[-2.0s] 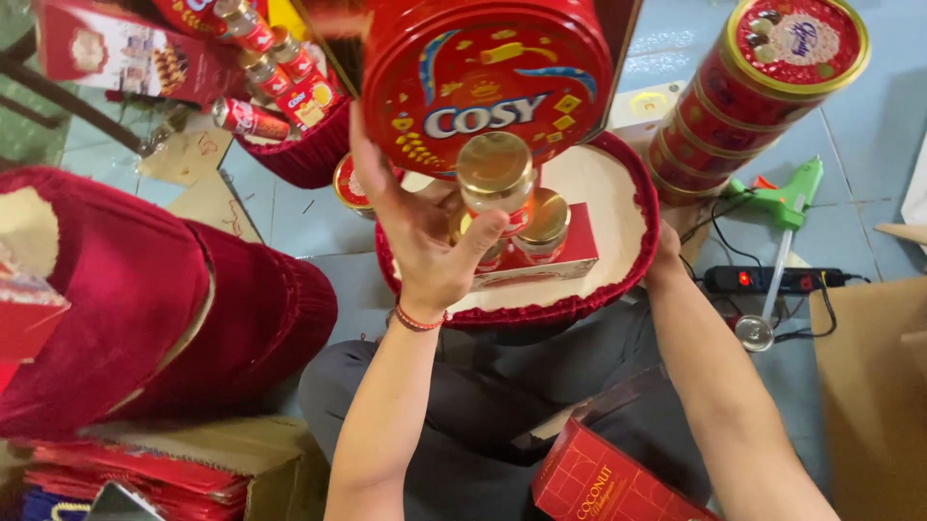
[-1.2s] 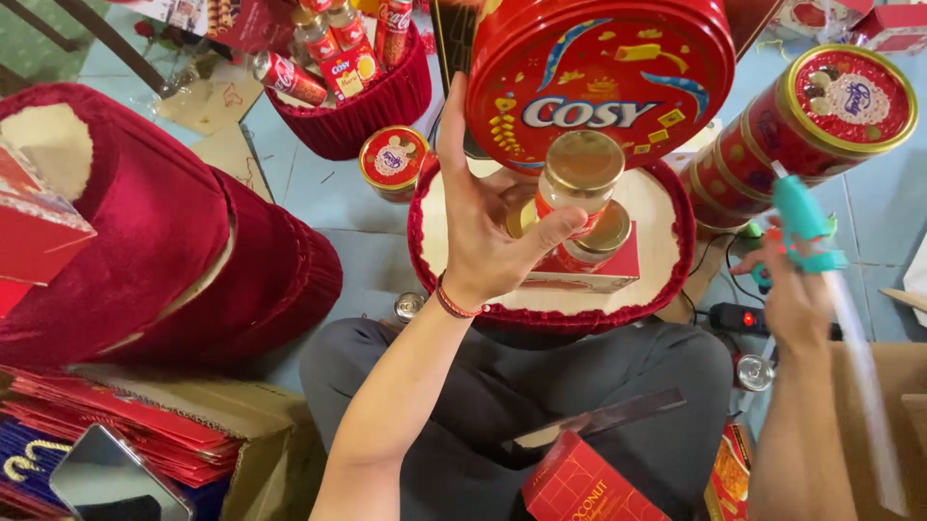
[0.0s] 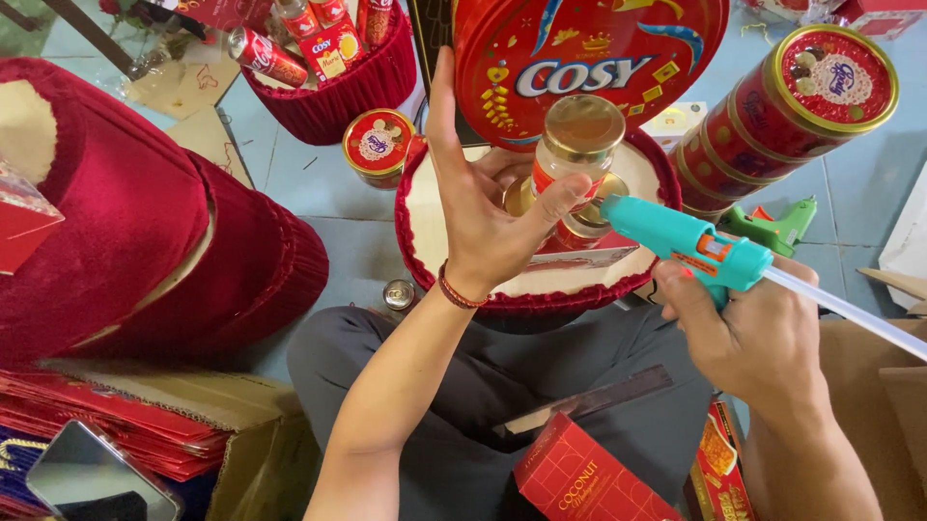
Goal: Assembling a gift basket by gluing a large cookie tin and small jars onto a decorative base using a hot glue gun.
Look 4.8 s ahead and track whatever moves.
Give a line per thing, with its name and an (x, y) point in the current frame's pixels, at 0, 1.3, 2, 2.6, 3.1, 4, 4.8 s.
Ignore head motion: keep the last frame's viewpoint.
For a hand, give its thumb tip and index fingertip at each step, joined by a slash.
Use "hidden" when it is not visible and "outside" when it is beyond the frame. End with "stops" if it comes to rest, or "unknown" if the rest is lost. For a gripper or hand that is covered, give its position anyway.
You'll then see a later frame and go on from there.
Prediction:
teal hot glue gun: (687, 243) (684, 242) (688, 247) (688, 251) (695, 260) (630, 272) (630, 281)
right hand: (673, 264)/(671, 293) (671, 266)/(671, 282) (675, 273)/(680, 311) (675, 278)/(676, 309) (675, 285)/(672, 297) (612, 287)/(629, 274) (613, 299)/(639, 300)

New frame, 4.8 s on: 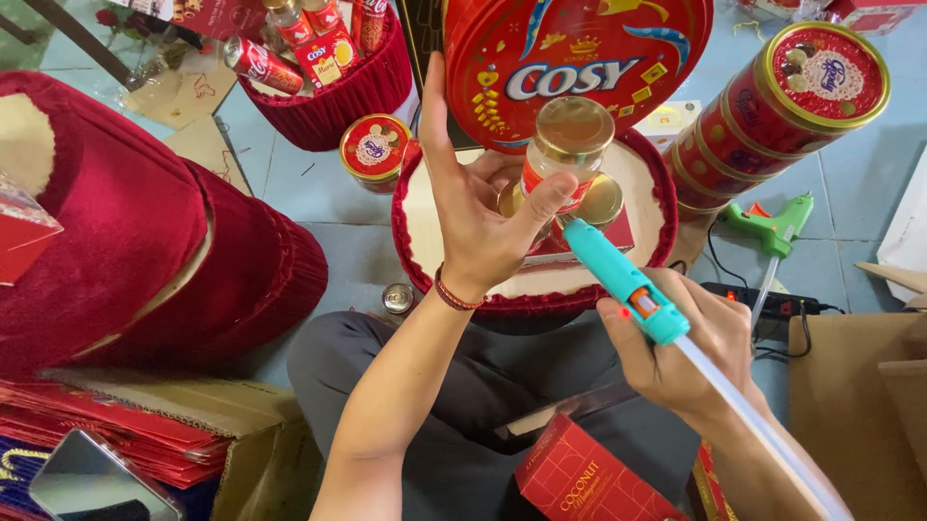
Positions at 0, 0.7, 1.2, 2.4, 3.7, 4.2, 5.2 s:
teal hot glue gun: (624, 281) (808, 218) (722, 193) (712, 212) (697, 213) stops
left hand: (574, 184)/(447, 71) (575, 189)/(443, 75) (578, 196)/(446, 79) (583, 211)/(453, 94) (581, 213)/(450, 94) (582, 222)/(447, 96) (577, 214)/(451, 99)
right hand: (608, 299)/(633, 300) (778, 243)/(776, 210) (628, 242)/(677, 190) (604, 232)/(674, 184) (590, 242)/(683, 187) (583, 240)/(681, 176) (599, 235)/(684, 184)

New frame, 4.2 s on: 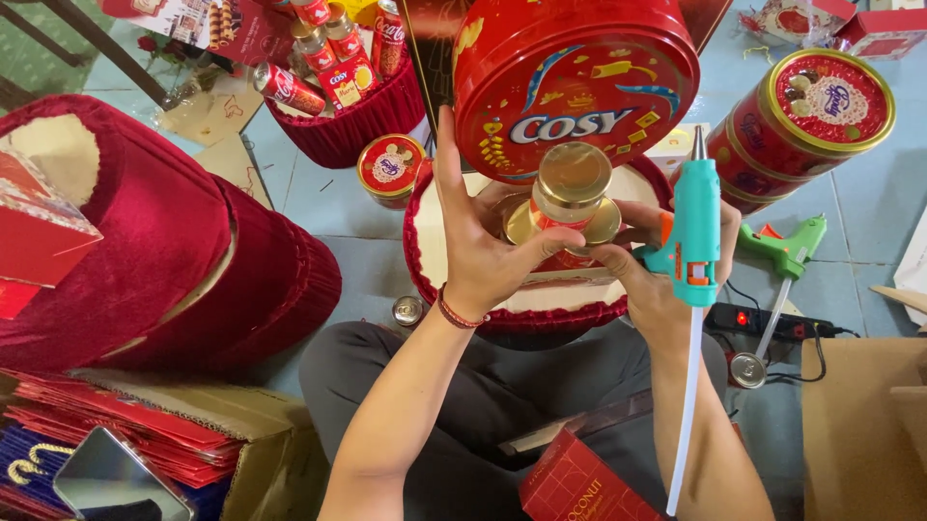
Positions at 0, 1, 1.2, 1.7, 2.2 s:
teal hot glue gun: (695, 232) (701, 235) (701, 235) (702, 237) (762, 248)
right hand: (587, 255)/(683, 195) (603, 250)/(686, 203) (602, 251)/(686, 206) (603, 254)/(685, 210) (731, 274)/(728, 205)

